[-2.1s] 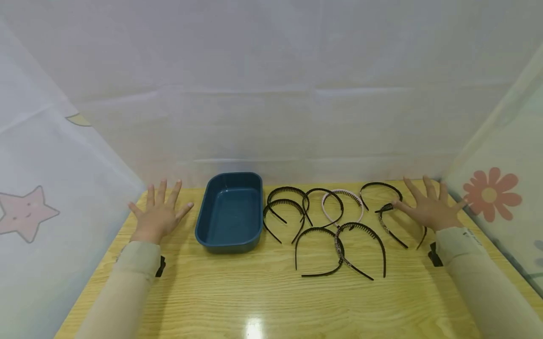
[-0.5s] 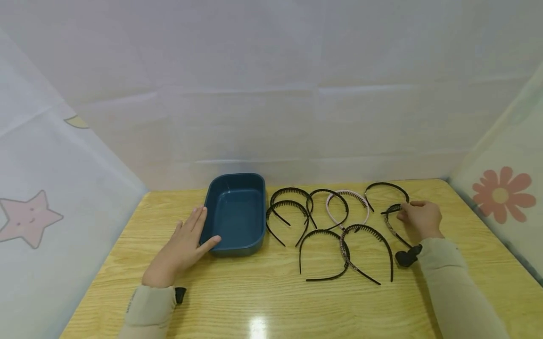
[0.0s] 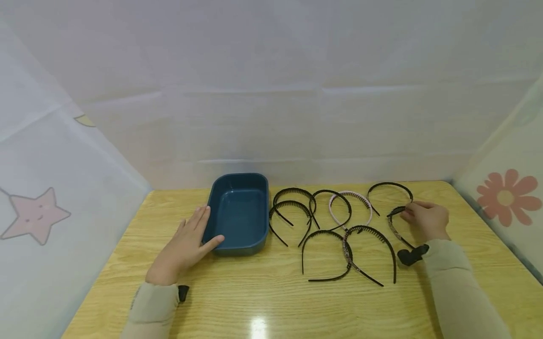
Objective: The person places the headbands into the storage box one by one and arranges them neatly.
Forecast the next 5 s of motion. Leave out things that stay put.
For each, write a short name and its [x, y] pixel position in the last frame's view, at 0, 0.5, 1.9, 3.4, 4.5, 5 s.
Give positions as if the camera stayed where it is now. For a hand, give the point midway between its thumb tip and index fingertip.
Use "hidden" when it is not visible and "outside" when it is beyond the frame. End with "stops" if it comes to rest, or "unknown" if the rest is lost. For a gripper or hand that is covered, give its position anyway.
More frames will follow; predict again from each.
black toothed headband with silver beads: [389, 196] [391, 190] [353, 177] [275, 182] [245, 202] [239, 209]
right hand: [401, 202] [403, 197] [368, 186] [291, 191] [251, 199] [241, 202]

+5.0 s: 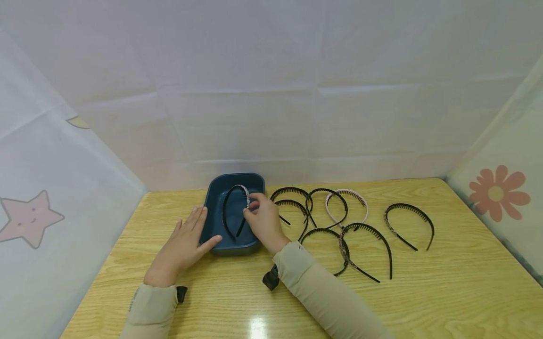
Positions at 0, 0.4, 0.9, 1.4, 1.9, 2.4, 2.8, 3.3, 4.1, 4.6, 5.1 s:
black toothed headband with silver beads: [236, 209] [233, 213] [235, 223] stops
right hand: [238, 202] [237, 206] [235, 211] [258, 211] [302, 202] [347, 197] [386, 194] [412, 199] [429, 217] [426, 224] [424, 224]

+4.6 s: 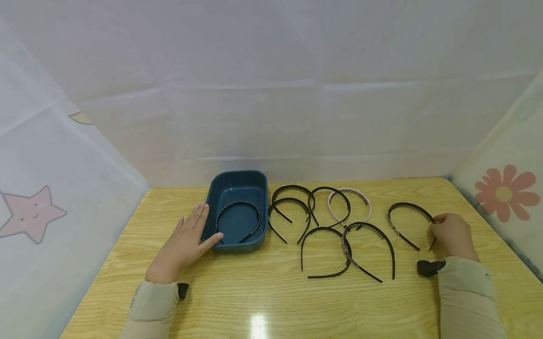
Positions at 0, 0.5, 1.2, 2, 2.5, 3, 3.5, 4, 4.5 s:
black toothed headband with pale beads: [411, 221] [409, 221] [406, 215] [406, 200] [393, 195] [377, 189] [363, 186] [343, 184] [330, 183]
right hand: [430, 224] [428, 224] [422, 215] [419, 204] [407, 200] [392, 196] [377, 193] [358, 191] [346, 191]

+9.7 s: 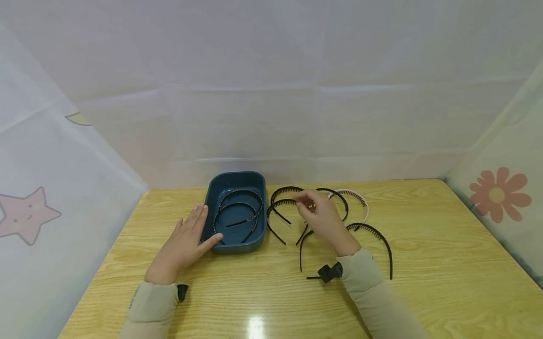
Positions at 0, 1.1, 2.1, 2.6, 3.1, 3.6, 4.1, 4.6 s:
black toothed headband with pink beads: [368, 246] [368, 246] [367, 246] [366, 246] [364, 244] [356, 238] [341, 230] [327, 223]
right hand: [288, 201] [354, 216] [361, 228] [364, 227] [362, 226] [357, 219] [348, 213] [340, 210]

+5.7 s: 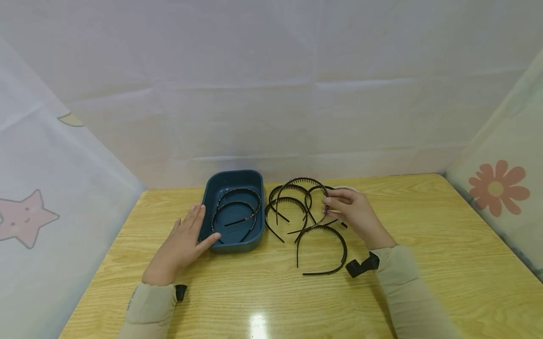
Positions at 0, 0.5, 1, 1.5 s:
black toothed headband with pink beads: [303, 202] [291, 196] [273, 195] [256, 200]
right hand: [319, 196] [308, 194] [290, 192] [271, 194]

